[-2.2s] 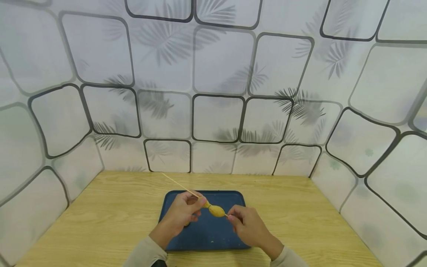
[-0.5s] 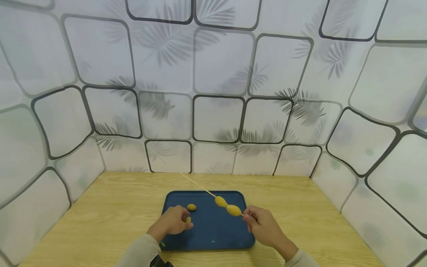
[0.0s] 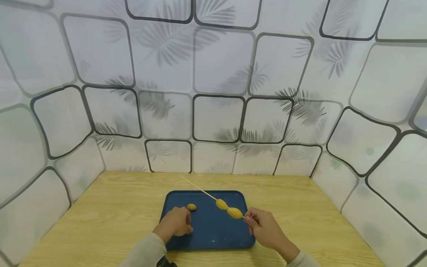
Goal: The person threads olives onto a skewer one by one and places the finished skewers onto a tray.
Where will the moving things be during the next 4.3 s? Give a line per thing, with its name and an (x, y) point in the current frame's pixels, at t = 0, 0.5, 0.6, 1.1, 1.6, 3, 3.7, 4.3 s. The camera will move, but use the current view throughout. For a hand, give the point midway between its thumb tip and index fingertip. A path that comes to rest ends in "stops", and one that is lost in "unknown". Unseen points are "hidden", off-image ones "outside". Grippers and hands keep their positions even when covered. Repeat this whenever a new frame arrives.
wooden skewer: (214, 198) (215, 198) (214, 198) (214, 199) (213, 201) (213, 206) stops
yellow olive: (235, 213) (235, 213) (235, 212) (234, 213) (235, 216) (237, 221) stops
yellow olive: (222, 204) (222, 204) (222, 204) (222, 205) (222, 207) (223, 213) stops
yellow olive: (190, 223) (191, 226) (191, 222) (193, 211) (191, 197) (174, 184) (174, 188) (175, 189)
left hand: (190, 227) (192, 226) (193, 223) (196, 210) (192, 193) (175, 181) (177, 185) (181, 189)
right hand: (243, 219) (244, 220) (244, 220) (244, 221) (244, 222) stops

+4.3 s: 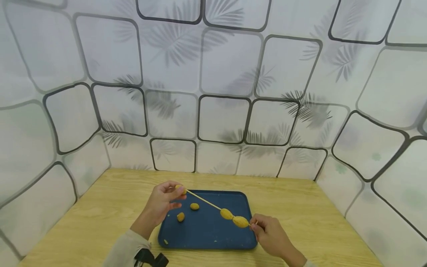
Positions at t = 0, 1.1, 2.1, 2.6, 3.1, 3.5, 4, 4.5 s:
wooden skewer: (217, 207) (215, 208) (211, 206) (210, 204) (209, 205) (208, 204) (203, 201) (202, 200)
yellow olive: (241, 222) (239, 222) (235, 219) (233, 217) (232, 218) (230, 217) (225, 214) (224, 214)
yellow olive: (226, 214) (225, 214) (221, 211) (219, 210) (218, 211) (215, 209) (211, 206) (210, 205)
yellow olive: (180, 188) (183, 192) (187, 195) (189, 197) (195, 200) stops
left hand: (185, 188) (189, 193) (193, 197) (197, 199) (202, 200) stops
right hand: (249, 227) (248, 225) (245, 221) (243, 220) (241, 220) (238, 219) (234, 217) (232, 217)

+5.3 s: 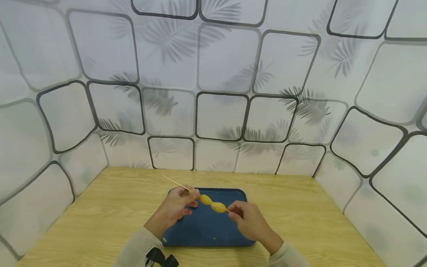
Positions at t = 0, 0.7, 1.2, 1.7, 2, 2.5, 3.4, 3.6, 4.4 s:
wooden skewer: (199, 195) (212, 191) (222, 189) (223, 190) (224, 192) (224, 199) (216, 203) stops
yellow olive: (219, 208) (229, 202) (240, 201) (243, 204) (245, 206) (243, 212) (240, 217) stops
yellow olive: (206, 200) (217, 194) (228, 193) (232, 196) (233, 198) (230, 204) (226, 209) stops
yellow olive: (193, 193) (207, 188) (219, 186) (222, 189) (223, 191) (220, 197) (215, 203) stops
yellow olive: (179, 216) (179, 216) (179, 216) (181, 215) (182, 215) (185, 192) (175, 181) stops
left hand: (200, 191) (201, 195) (186, 204) (185, 215) (185, 214) (186, 190) (174, 176) stops
right hand: (227, 213) (236, 211) (246, 211) (250, 215) (251, 217) (249, 220) (247, 224) stops

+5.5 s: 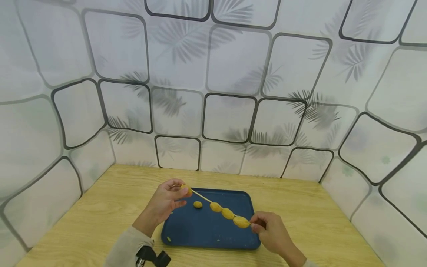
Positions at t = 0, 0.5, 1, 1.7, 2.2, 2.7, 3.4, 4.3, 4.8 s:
wooden skewer: (218, 208) (216, 208) (215, 207) (210, 204) (208, 201) (221, 195) (223, 196) (226, 197) (226, 204)
yellow olive: (242, 222) (242, 222) (239, 220) (234, 216) (232, 213) (244, 208) (246, 208) (251, 210) (252, 216)
yellow olive: (228, 214) (227, 214) (225, 212) (220, 208) (218, 206) (230, 200) (233, 200) (238, 202) (238, 209)
yellow olive: (216, 207) (215, 208) (212, 207) (207, 203) (206, 200) (219, 195) (221, 195) (226, 197) (226, 204)
yellow olive: (186, 190) (187, 194) (191, 195) (194, 196) (194, 195) (208, 190) (211, 189) (215, 192) (214, 199)
yellow olive: (197, 205) (197, 205) (197, 205) (197, 205) (197, 205) (197, 205) hidden (196, 195) (188, 190)
left hand: (187, 187) (189, 191) (193, 193) (196, 195) (197, 194) (200, 194) (204, 205) (199, 194) (192, 190)
right hand: (251, 225) (251, 224) (250, 222) (245, 220) (242, 218) (251, 213) (254, 213) (258, 215) (260, 221)

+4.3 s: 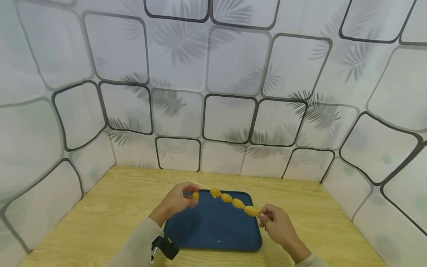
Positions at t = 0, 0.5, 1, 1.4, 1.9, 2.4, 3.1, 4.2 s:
wooden skewer: (226, 198) (226, 205) (228, 205) (228, 206) (227, 209) (226, 209) (224, 206) (222, 208)
yellow olive: (252, 211) (252, 217) (256, 218) (256, 219) (256, 221) (255, 222) (249, 220) (246, 217)
yellow olive: (238, 203) (238, 211) (241, 211) (241, 211) (240, 214) (241, 215) (235, 212) (231, 211)
yellow olive: (226, 198) (226, 205) (228, 205) (229, 206) (227, 210) (227, 210) (222, 206) (218, 206)
yellow olive: (216, 193) (214, 200) (216, 201) (216, 202) (215, 205) (214, 206) (211, 200) (206, 202)
yellow olive: (196, 196) (187, 191) (188, 190) (186, 189) (184, 193) (184, 193) (187, 190) (191, 196)
left hand: (199, 195) (192, 191) (189, 188) (187, 185) (185, 185) (186, 187) (186, 183) (193, 191)
right hand: (259, 216) (261, 222) (264, 222) (264, 222) (264, 223) (263, 224) (258, 224) (254, 218)

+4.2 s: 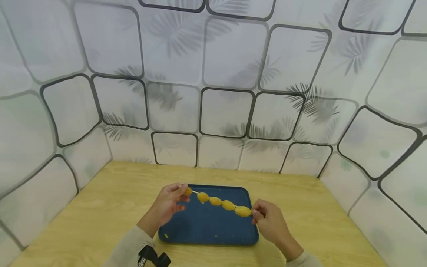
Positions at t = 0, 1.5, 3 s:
yellow olive: (243, 211) (234, 210) hidden
yellow olive: (203, 197) (205, 188) hidden
yellow olive: (187, 191) (197, 182) hidden
left hand: (190, 186) (176, 201) unknown
right hand: (251, 212) (243, 214) unknown

